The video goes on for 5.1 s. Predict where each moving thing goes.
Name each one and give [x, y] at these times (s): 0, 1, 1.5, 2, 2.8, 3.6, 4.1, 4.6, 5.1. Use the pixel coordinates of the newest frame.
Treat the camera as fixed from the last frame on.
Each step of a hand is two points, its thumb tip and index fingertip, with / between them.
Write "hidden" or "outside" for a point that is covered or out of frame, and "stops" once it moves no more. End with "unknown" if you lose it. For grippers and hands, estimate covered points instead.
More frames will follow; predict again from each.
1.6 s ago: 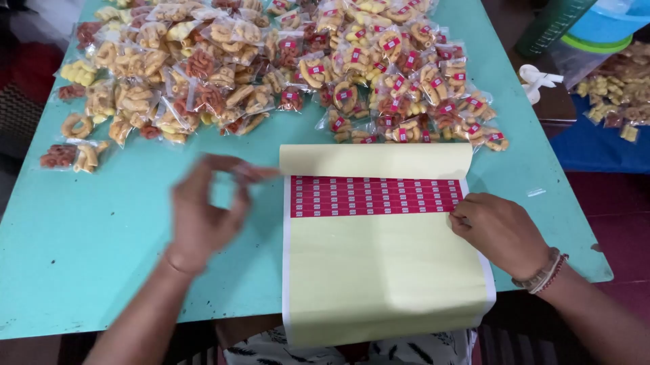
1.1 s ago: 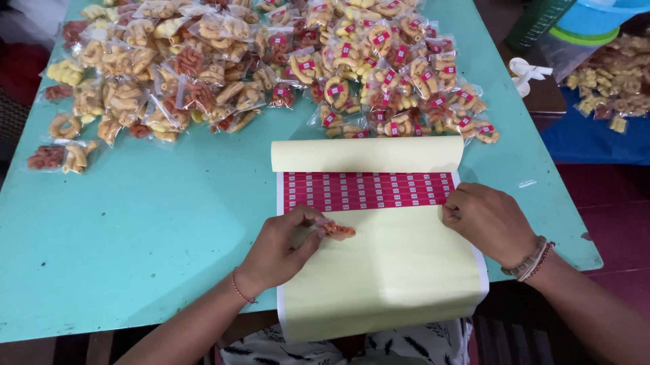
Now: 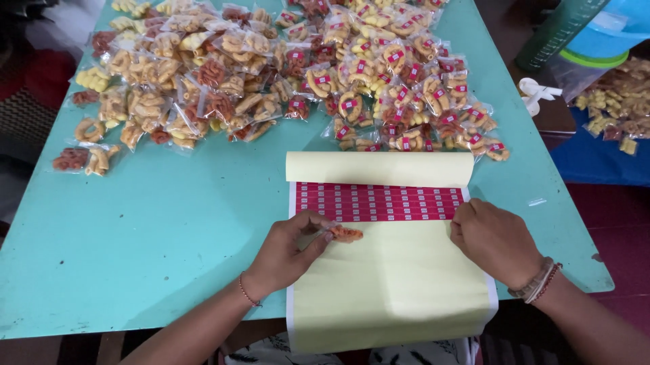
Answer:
clear packet of red snacks: [345, 233] [359, 249] [374, 270] [375, 269] [373, 270] stops
small red label sticker: hidden [476, 206] [401, 271] [385, 270] [380, 270] stops
left hand: [329, 236]/[333, 228] [340, 260]/[341, 259] [352, 263]/[352, 273] [357, 282]/[361, 277] [363, 290]/[363, 282] stops
right hand: [453, 224]/[468, 232] [482, 206]/[481, 209] [406, 282]/[409, 279] [388, 279]/[389, 272] [387, 278]/[385, 271] [386, 278]/[383, 270] [385, 279]/[380, 269] [385, 283]/[377, 272] [389, 298]/[375, 277]

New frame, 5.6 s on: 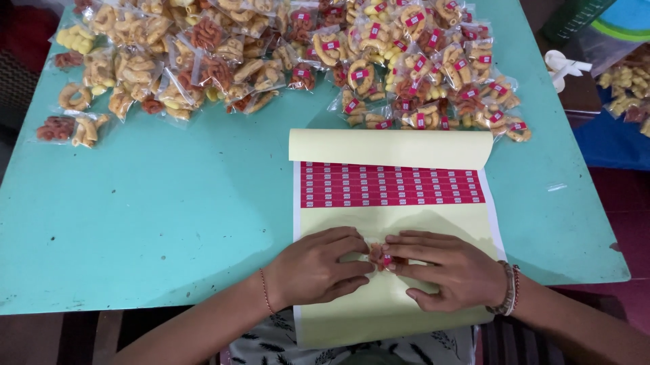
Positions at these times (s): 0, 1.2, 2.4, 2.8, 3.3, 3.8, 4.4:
clear packet of red snacks: [380, 258] [381, 258] [441, 40] [449, 41] stops
clear packet of red snacks: [214, 72] [214, 72] [214, 72] [214, 72] [214, 72] [216, 74] [208, 104]
left hand: [370, 278]/[370, 269] [370, 278]/[370, 271] [198, 130]/[194, 96] [197, 128]/[195, 97] [195, 129]/[196, 102] [186, 125]/[198, 97] [190, 104]/[196, 125]
right hand: [402, 289]/[387, 266] [396, 277]/[397, 269] [456, 40]/[447, 31] [481, 94]/[474, 75] [460, 223]/[458, 207] [462, 226]/[459, 210] [462, 212]/[466, 204]

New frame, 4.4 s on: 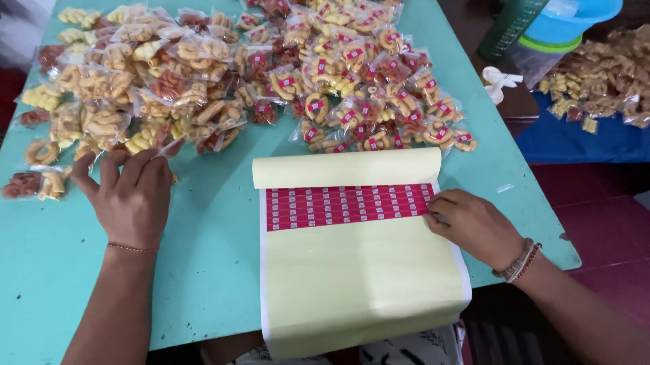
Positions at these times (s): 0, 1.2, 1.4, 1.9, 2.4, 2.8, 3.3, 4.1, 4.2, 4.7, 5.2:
clear packet of red snacks: [169, 149] [312, 218] [329, 233] stops
left hand: [155, 149]/[162, 167] [289, 230]/[279, 226] [308, 243]/[297, 238] [307, 241]/[293, 235] stops
right hand: [426, 221]/[429, 213] [424, 221]/[437, 223] [425, 217]/[441, 223] [427, 217]/[438, 221] [430, 214]/[443, 224] [428, 216]/[434, 218] [428, 215]/[439, 223] [428, 215]/[438, 222] [430, 216]/[439, 223] [432, 212]/[439, 217] [428, 218]/[425, 214]

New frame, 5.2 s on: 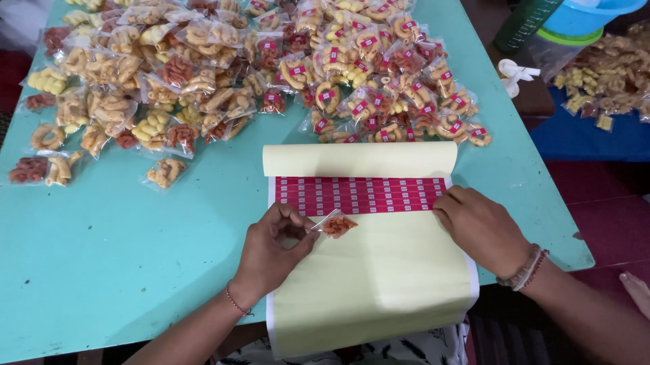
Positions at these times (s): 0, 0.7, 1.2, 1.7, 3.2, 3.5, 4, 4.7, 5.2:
clear packet of red snacks: [337, 225] [338, 223] [331, 219] [339, 232] [366, 254] [366, 256] stops
left hand: [316, 237]/[300, 228] [316, 237]/[312, 223] [320, 237]/[316, 232] [341, 259]/[328, 246] [341, 303]/[363, 270] stops
right hand: [437, 213]/[435, 209] [439, 215]/[443, 212] [435, 216]/[442, 215] [436, 213]/[448, 215] [388, 258]/[387, 256] [378, 260]/[378, 260] [374, 262]/[373, 259] stops

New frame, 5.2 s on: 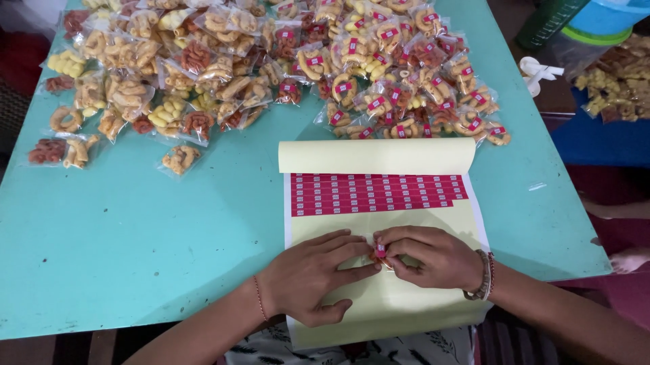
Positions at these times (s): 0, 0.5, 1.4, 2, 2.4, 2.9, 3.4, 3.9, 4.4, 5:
clear packet of red snacks: [382, 254] [384, 257] [386, 257] [386, 258] [380, 255] [384, 260] [384, 257] [426, 50] [414, 32] [414, 32]
clear packet of golden ring snacks: [181, 159] [181, 159] [181, 159] [181, 159] [181, 159] [181, 159] [181, 159] [181, 159] [226, 167] [286, 177]
small red label sticker: [381, 250] [382, 254] [382, 251] [381, 253] [379, 252] [380, 254] [381, 252] [425, 45] hidden hidden
left hand: [351, 301]/[380, 267] [351, 304]/[381, 270] [349, 306]/[378, 270] [351, 305]/[379, 270] [351, 302]/[378, 270] [352, 303]/[379, 271] [343, 290]/[377, 260] [333, 270]/[337, 243] [215, 165]/[200, 139] [269, 195]/[275, 186]
right hand: [385, 260]/[386, 255] [385, 262]/[384, 258] [396, 263]/[390, 250] [388, 275]/[384, 245] [386, 278]/[386, 264] [387, 283]/[389, 264] [390, 273]/[393, 263] [423, 64]/[434, 59] [431, 44]/[441, 17] [436, 203]/[444, 191]

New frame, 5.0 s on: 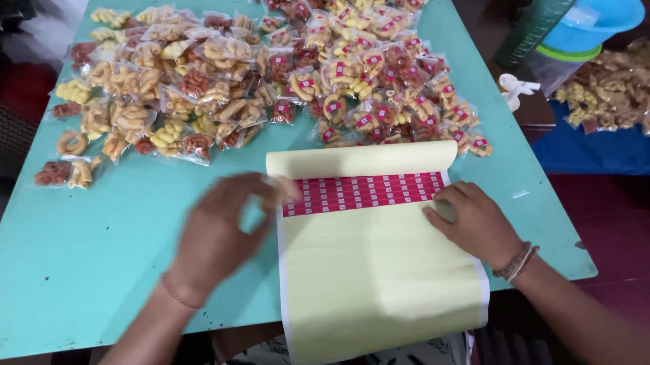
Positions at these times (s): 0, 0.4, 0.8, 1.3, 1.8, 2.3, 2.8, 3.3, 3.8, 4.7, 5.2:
clear packet of golden ring snacks: [281, 191] [339, 247] [339, 245] [335, 235] [336, 235] [336, 234] [336, 234] [335, 235] [335, 236] [336, 235] [334, 227]
left hand: [265, 208]/[270, 199] [330, 262]/[335, 242] [327, 258]/[335, 243] [321, 248]/[329, 235] [320, 248]/[327, 235] [321, 247]/[327, 236] [321, 248]/[327, 236] [320, 247]/[326, 236] [320, 249]/[326, 237] [322, 247]/[327, 236] [320, 245]/[327, 229]
right hand: [427, 213]/[435, 201] [429, 220]/[437, 207] [449, 222]/[444, 210] [457, 228]/[443, 216] [461, 226]/[443, 214] [458, 225]/[441, 212] [461, 227]/[441, 212] [455, 221]/[442, 213] [453, 219]/[442, 206] [462, 221]/[443, 211] [452, 220]/[440, 205]

